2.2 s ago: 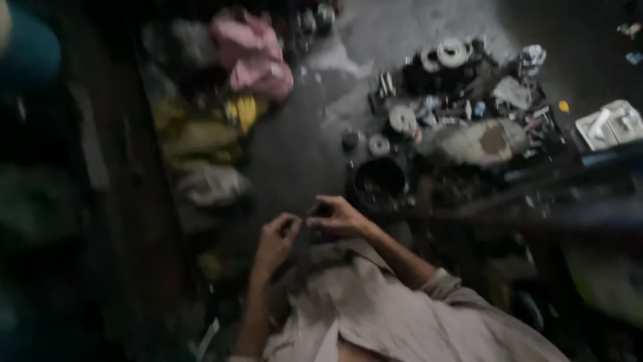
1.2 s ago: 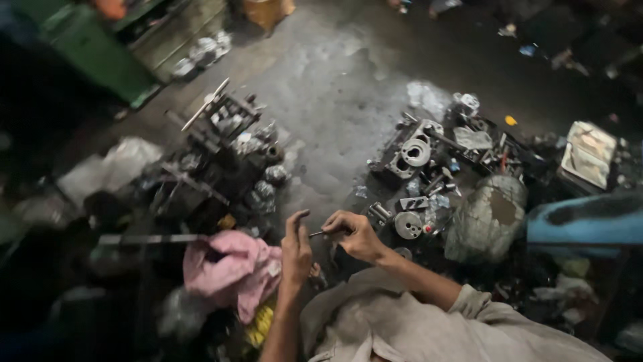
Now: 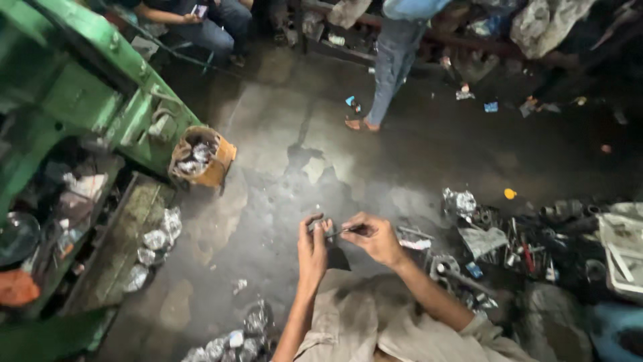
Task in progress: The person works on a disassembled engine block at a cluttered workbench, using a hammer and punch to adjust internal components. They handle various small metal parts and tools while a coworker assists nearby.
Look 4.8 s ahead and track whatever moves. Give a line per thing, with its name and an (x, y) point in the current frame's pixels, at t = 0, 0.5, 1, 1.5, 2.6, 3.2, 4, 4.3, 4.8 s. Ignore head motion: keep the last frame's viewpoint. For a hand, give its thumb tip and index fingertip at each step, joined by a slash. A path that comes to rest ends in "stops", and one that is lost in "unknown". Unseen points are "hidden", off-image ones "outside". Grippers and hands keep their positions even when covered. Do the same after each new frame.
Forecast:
thin steel engine valve: (344, 230) (383, 109) (485, 44) hidden hidden hidden outside outside outside
small metal valve guide sleeve: (313, 226) (360, 89) hidden hidden hidden hidden outside outside outside
left hand: (319, 228)/(320, 217) (369, 83)/(373, 79) (483, 23)/(485, 25) outside outside outside outside outside outside
right hand: (347, 237)/(347, 230) (385, 113)/(387, 106) (479, 45)/(483, 44) outside outside outside outside outside outside

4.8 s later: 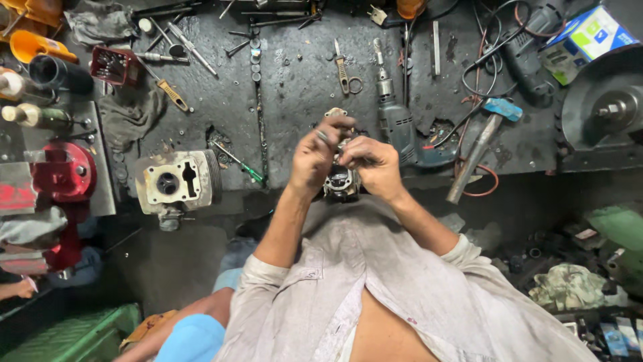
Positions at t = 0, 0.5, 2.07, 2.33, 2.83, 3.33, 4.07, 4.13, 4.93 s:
thin steel engine valve: (337, 150) hidden hidden hidden hidden hidden hidden hidden (316, 100)
small metal valve guide sleeve: (325, 138) (338, 151) hidden hidden (284, 141) hidden hidden hidden hidden
light grey rag: (98, 22) hidden hidden hidden hidden hidden (112, 10) (110, 6) (293, 87)
left hand: (324, 144)/(338, 143) (340, 160)/(344, 153) (331, 151)/(356, 138) (367, 168)/(368, 146) (303, 139)/(289, 122) unknown
right hand: (354, 161)/(347, 159) (361, 168)/(356, 169) (356, 145)/(371, 121) (361, 158)/(386, 122) (350, 104)/(353, 98) (388, 126)/(390, 123) (378, 125)/(377, 124) (383, 126)/(382, 125) (324, 113)/(316, 111)

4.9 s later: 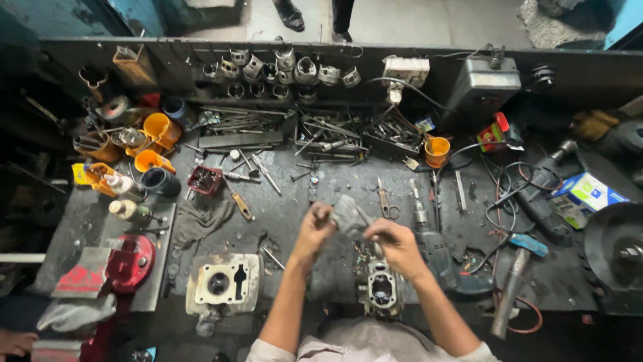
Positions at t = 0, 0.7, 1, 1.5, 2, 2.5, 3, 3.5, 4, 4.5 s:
thin steel engine valve: (370, 227) hidden hidden hidden hidden (427, 322) (441, 287) (409, 269) (406, 267) (403, 264)
small metal valve guide sleeve: hidden (355, 245) (362, 242) (368, 253) (373, 264) (378, 261) (384, 258) stops
light grey rag: (348, 215) (385, 233) (392, 225) (400, 238) (408, 250) (442, 258) (457, 205) stops
left hand: (332, 222)/(322, 216) (377, 251)/(364, 254) (382, 235)/(373, 249) (337, 216)/(336, 213) (393, 265)/(382, 273) (450, 269)/(433, 258) (430, 261)/(437, 255) (384, 256)/(395, 249) (380, 254)/(391, 247) (388, 261)/(394, 256)
right hand: (376, 238)/(370, 236) (402, 261)/(391, 259) (403, 256)/(396, 257) (419, 276)/(429, 269) (412, 281)/(404, 281) (441, 328)/(442, 332) (453, 297)/(451, 302) (429, 281)/(429, 289) (419, 275)/(421, 285) (420, 268)/(417, 276)

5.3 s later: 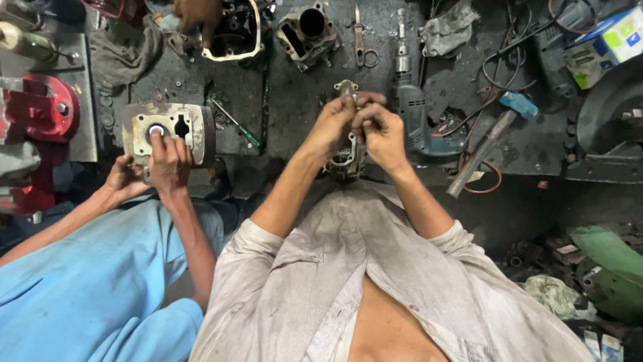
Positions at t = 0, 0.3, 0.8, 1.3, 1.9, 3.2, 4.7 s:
thin steel engine valve: (359, 118) (357, 113) (355, 111) (353, 107) hidden (371, 120) (369, 122)
small metal valve guide sleeve: (355, 101) (352, 100) (349, 99) (345, 94) (334, 97) hidden hidden
left hand: (350, 102)/(357, 97) (345, 94)/(361, 93) (352, 104)/(358, 101) (334, 89)/(355, 87) (327, 96)/(343, 93) (246, 71)/(242, 64) (236, 45)/(232, 40)

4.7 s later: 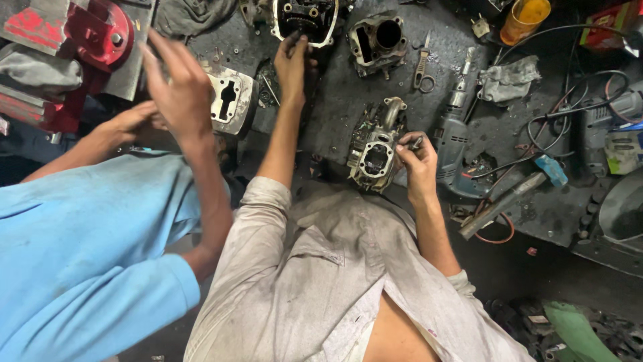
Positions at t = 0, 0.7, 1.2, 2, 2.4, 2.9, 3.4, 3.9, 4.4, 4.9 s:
thin steel engine valve: (411, 146) (412, 146) (397, 141) (407, 143) (407, 144) (408, 141) (409, 145) (397, 140) (397, 139) (379, 135)
dark cylinder head with cam sprocket: (304, 19) (304, 19) (302, 21) (296, 21) (295, 21) (289, 13) (284, 20) (295, 7) (279, 7) (279, 7)
left hand: (304, 34)/(300, 28) (314, 56)/(293, 31) (311, 27)/(280, 22) (310, 38)/(267, 26) (328, 43)/(257, 18) (325, 36)/(257, 9) (307, 57)/(249, 2) (311, 46)/outside (274, 40)/(243, 17) (355, 121)/(353, 107)
right hand: (399, 147)/(403, 142) (400, 147)/(405, 142) (388, 144)/(391, 139) (393, 144)/(397, 140) (394, 145)/(398, 140) (395, 143)/(399, 138) (395, 146)/(399, 141) (386, 140)/(389, 137) (385, 139)/(388, 136) (373, 143)/(381, 113)

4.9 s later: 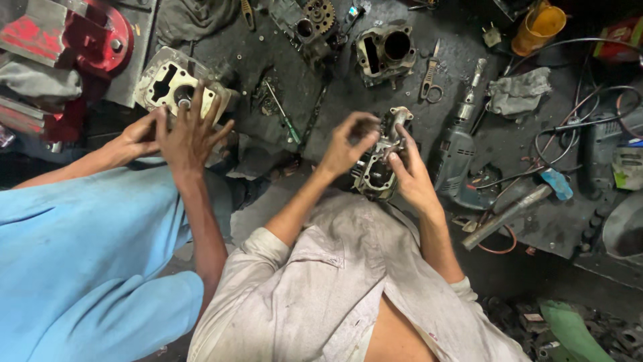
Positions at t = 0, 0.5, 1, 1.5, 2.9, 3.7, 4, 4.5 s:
thin steel engine valve: (396, 148) (394, 147) (384, 154) (388, 149) (394, 161) (409, 146) (411, 150) (420, 155)
left hand: (373, 134)/(371, 120) (383, 145)/(387, 135) (377, 144)/(379, 129) (381, 144)/(386, 126) (388, 156)/(393, 137) (380, 138)/(386, 126) (379, 138)/(386, 127) (320, 96)/(306, 68)
right hand: (390, 156)/(398, 127) (388, 155)/(406, 122) (379, 163)/(392, 129) (388, 160)/(387, 157) (390, 167)/(388, 167) (406, 152)/(410, 140) (405, 151)/(411, 141) (405, 151)/(416, 149)

